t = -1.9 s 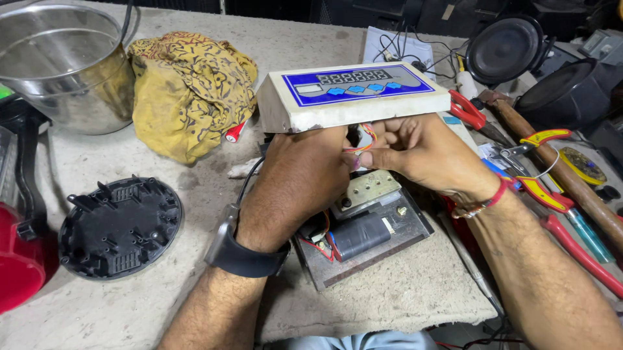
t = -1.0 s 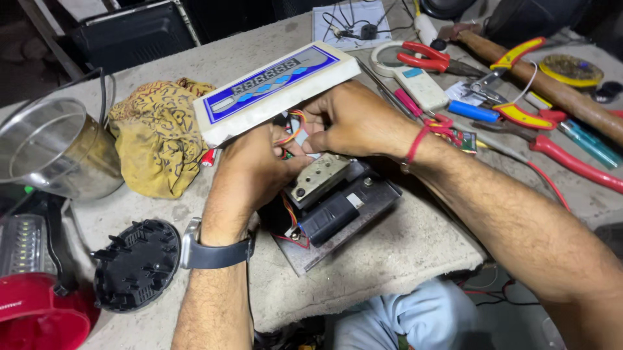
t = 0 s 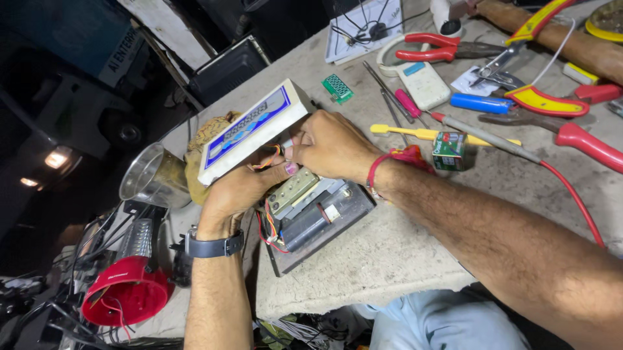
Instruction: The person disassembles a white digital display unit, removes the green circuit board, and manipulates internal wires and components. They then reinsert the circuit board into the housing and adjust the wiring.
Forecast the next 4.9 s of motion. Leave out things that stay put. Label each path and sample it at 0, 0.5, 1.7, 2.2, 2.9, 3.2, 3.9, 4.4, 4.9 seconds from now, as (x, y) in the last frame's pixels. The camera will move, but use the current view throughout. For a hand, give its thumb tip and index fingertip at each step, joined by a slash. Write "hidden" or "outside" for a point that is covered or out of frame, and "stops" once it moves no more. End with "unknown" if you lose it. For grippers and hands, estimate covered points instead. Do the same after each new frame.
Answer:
white display housing cover: (255, 128) (260, 132) (262, 123) (260, 132) (263, 119) (259, 126) (247, 126) (244, 123) (249, 122)
dark base plate with electronics: (313, 209) (313, 209) (313, 209) (308, 210) (304, 209) stops
grey ribbon cable: (288, 151) (287, 161) (298, 160) (294, 154) (288, 145) (287, 146) (286, 148) (280, 143) (289, 142)
left hand: (294, 171)/(284, 145) (301, 169)/(288, 144) (292, 191)/(280, 151) (300, 194)/(292, 157) (298, 197)/(291, 181) (299, 189)/(292, 154) (287, 174)/(288, 147) (291, 172)/(295, 159) (281, 153)/(285, 164)
right hand: (290, 153)/(298, 151) (284, 165)/(283, 159) (302, 165)/(305, 155) (290, 167)/(284, 149) (291, 160)/(303, 147) (296, 152)/(308, 141) (302, 175)/(312, 157) (307, 172)/(314, 158) (307, 158)/(314, 158)

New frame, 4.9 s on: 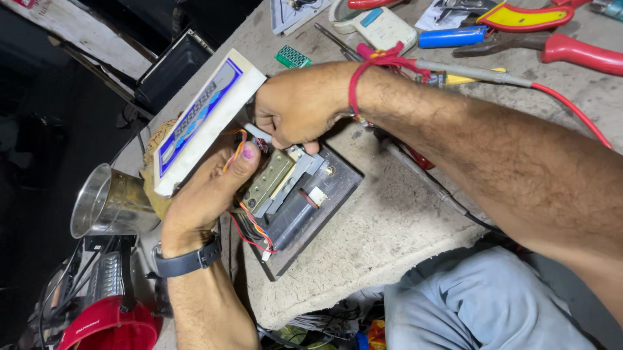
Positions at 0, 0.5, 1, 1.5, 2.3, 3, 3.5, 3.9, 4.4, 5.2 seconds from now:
white display housing cover: (206, 121) (229, 122) (236, 115) (230, 123) (239, 124) (235, 122) (238, 118) (246, 116) (239, 122) (240, 119)
dark base plate with electronics: (290, 199) (306, 193) (303, 190) (296, 193) (299, 190) (295, 192) (302, 191) (304, 191) (287, 205) (291, 202)
red-handled needle-nose pliers: (375, 2) (375, 2) (375, 2) (375, 2) (375, 2) outside (578, 25) (551, 45) (369, 157) (355, 167)
orange, red and yellow wire bundle: (237, 148) (261, 146) (266, 144) (268, 148) (275, 144) (273, 145) (276, 141) stops
grey ribbon cable: (258, 133) (287, 126) (287, 127) hidden hidden hidden hidden hidden hidden (312, 174)
left hand: (253, 148)/(259, 158) (290, 148)/(274, 117) (302, 151)/(278, 112) (297, 160)/(279, 120) (302, 154)/(283, 116) (298, 155)/(282, 110) (302, 154)/(284, 112) (305, 154)/(291, 118) (300, 155)/(289, 114) (302, 151)/(286, 110)
right hand: (283, 146)/(291, 145) (303, 134)/(309, 133) (303, 137)/(314, 139) (409, 1)/outside (426, 7)/outside outside (544, 45)/(564, 9) (520, 97)/(527, 50) (410, 137)/(378, 106) (392, 147)/(386, 126)

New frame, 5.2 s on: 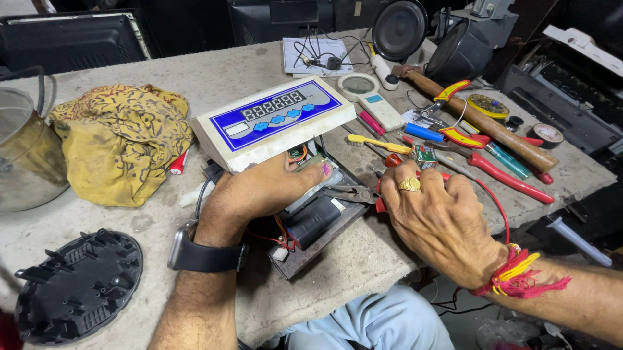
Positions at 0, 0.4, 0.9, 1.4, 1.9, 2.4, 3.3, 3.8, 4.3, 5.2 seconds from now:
white display housing cover: (274, 120) (275, 119) (274, 119) (274, 120) (274, 118) (273, 118) (269, 115) (250, 101) (252, 114) (260, 108)
red-handled needle-nose pliers: (375, 196) (372, 198) (370, 201) (412, 203) (463, 184) (470, 203) stops
orange, red and yellow wire bundle: (300, 155) (300, 153) (300, 153) (299, 154) (297, 153) (298, 154) (287, 151) (265, 208) (280, 215) (335, 163)
grey ribbon cable: (333, 192) (332, 191) (329, 192) (327, 191) (327, 191) (328, 196) (338, 201) (336, 195) (336, 205) (336, 205)
left hand: (327, 169)/(317, 132) (326, 171)/(316, 133) (326, 172)/(316, 135) (328, 172)/(315, 135) (329, 169)/(314, 133) (312, 166)/(306, 150) (303, 158)/(294, 131) (294, 134)/(293, 122) (308, 125)/(313, 127) (306, 123)/(307, 139)
right hand: (401, 190)/(403, 174) (391, 189)/(400, 174) (397, 208)/(383, 176) (449, 206)/(426, 174) (430, 189)/(455, 149) (339, 211)/(332, 190) (374, 220)/(367, 211) (378, 222)/(355, 210) (349, 225)/(349, 218) (366, 191)/(368, 189)

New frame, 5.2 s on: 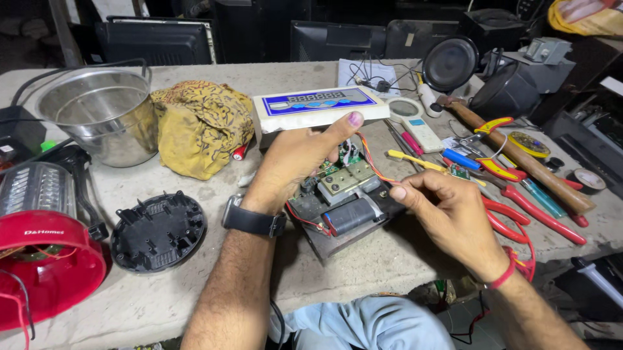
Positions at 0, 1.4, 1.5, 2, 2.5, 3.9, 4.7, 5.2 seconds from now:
orange, red and yellow wire bundle: (372, 163) (326, 127) (326, 128) (327, 125) (367, 129) (389, 153) (401, 151) (389, 152)
left hand: (356, 123)/(352, 139) (323, 143)/(319, 126) (325, 144)/(321, 121) (327, 146)/(328, 125) (321, 108)/(327, 136) (351, 203)/(353, 190) (334, 151)/(341, 142) (330, 149)/(340, 141)
right hand: (397, 191)/(398, 191) (320, 160)/(321, 156) (323, 161)/(331, 161) (331, 151)/(335, 145) (402, 151)/(400, 140) (389, 172)/(379, 158) (389, 173)/(397, 169) (374, 170)/(381, 168)

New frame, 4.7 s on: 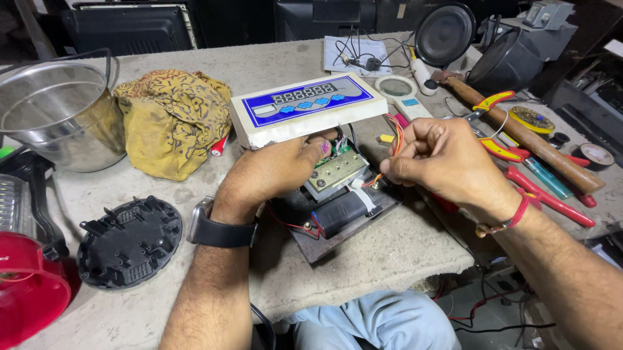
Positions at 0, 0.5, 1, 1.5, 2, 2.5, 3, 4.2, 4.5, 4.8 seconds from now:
white display housing cover: (308, 107) (309, 106) (311, 113) (312, 114) (311, 115) (312, 117) (312, 113) (305, 123) (309, 119) (311, 118)
orange, red and yellow wire bundle: (397, 141) (382, 143) (379, 144) (380, 148) (383, 154) (378, 162) (370, 159) (341, 168) stops
left hand: (323, 145)/(330, 134) (319, 143)/(330, 133) (319, 150)/(319, 148) (317, 151)/(318, 153) (324, 151)/(325, 150) (328, 152)/(332, 146) (325, 148)/(330, 137) (312, 149)/(319, 144) (283, 149)/(279, 155) (307, 160)/(317, 154)
right hand: (385, 167)/(394, 162) (368, 164)/(376, 161) (372, 159)/(380, 156) (373, 162)/(378, 159) (378, 175)/(377, 159) (363, 189)/(367, 182) (356, 190)/(353, 181) (376, 190)/(374, 183) (378, 147)/(375, 151) (362, 143)/(359, 143)

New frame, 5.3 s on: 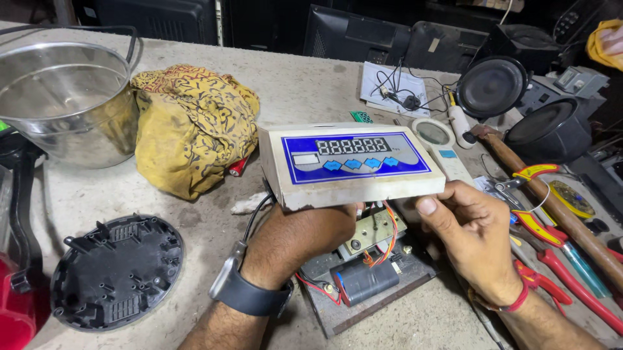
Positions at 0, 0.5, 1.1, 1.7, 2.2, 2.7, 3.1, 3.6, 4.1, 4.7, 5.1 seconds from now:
white display housing cover: (352, 162) (341, 167) (401, 127) (446, 162) (418, 198) (423, 204) (433, 175) (422, 157) (397, 144) (428, 161) (430, 163)
dark base plate with electronics: (360, 258) (360, 258) (360, 258) (360, 258) (360, 258) (353, 247) (349, 250) (357, 295) (362, 298) stops
orange, red and yellow wire bundle: (392, 233) (392, 233) (392, 233) (392, 233) (392, 233) (392, 233) (392, 233) (392, 233) (392, 233) (392, 233) (446, 239)
left hand: (354, 196)/(358, 198) (349, 211)/(361, 198) (333, 200)/(341, 192) (341, 186)/(353, 171) (333, 191)/(349, 175) (329, 175)/(319, 151) (334, 220)/(263, 148) (300, 329)/(247, 254) (347, 207)/(309, 146) (400, 133)/(375, 87) (403, 139)/(379, 88)
right hand: (421, 203)/(418, 201) (403, 181)/(391, 126) (466, 180)/(482, 136) (512, 234)/(516, 200) (462, 269)/(499, 211) (467, 282)/(509, 227) (459, 260)/(479, 234) (444, 236)/(446, 211) (420, 216)/(433, 194) (466, 274)/(463, 260) (437, 274)/(416, 263)

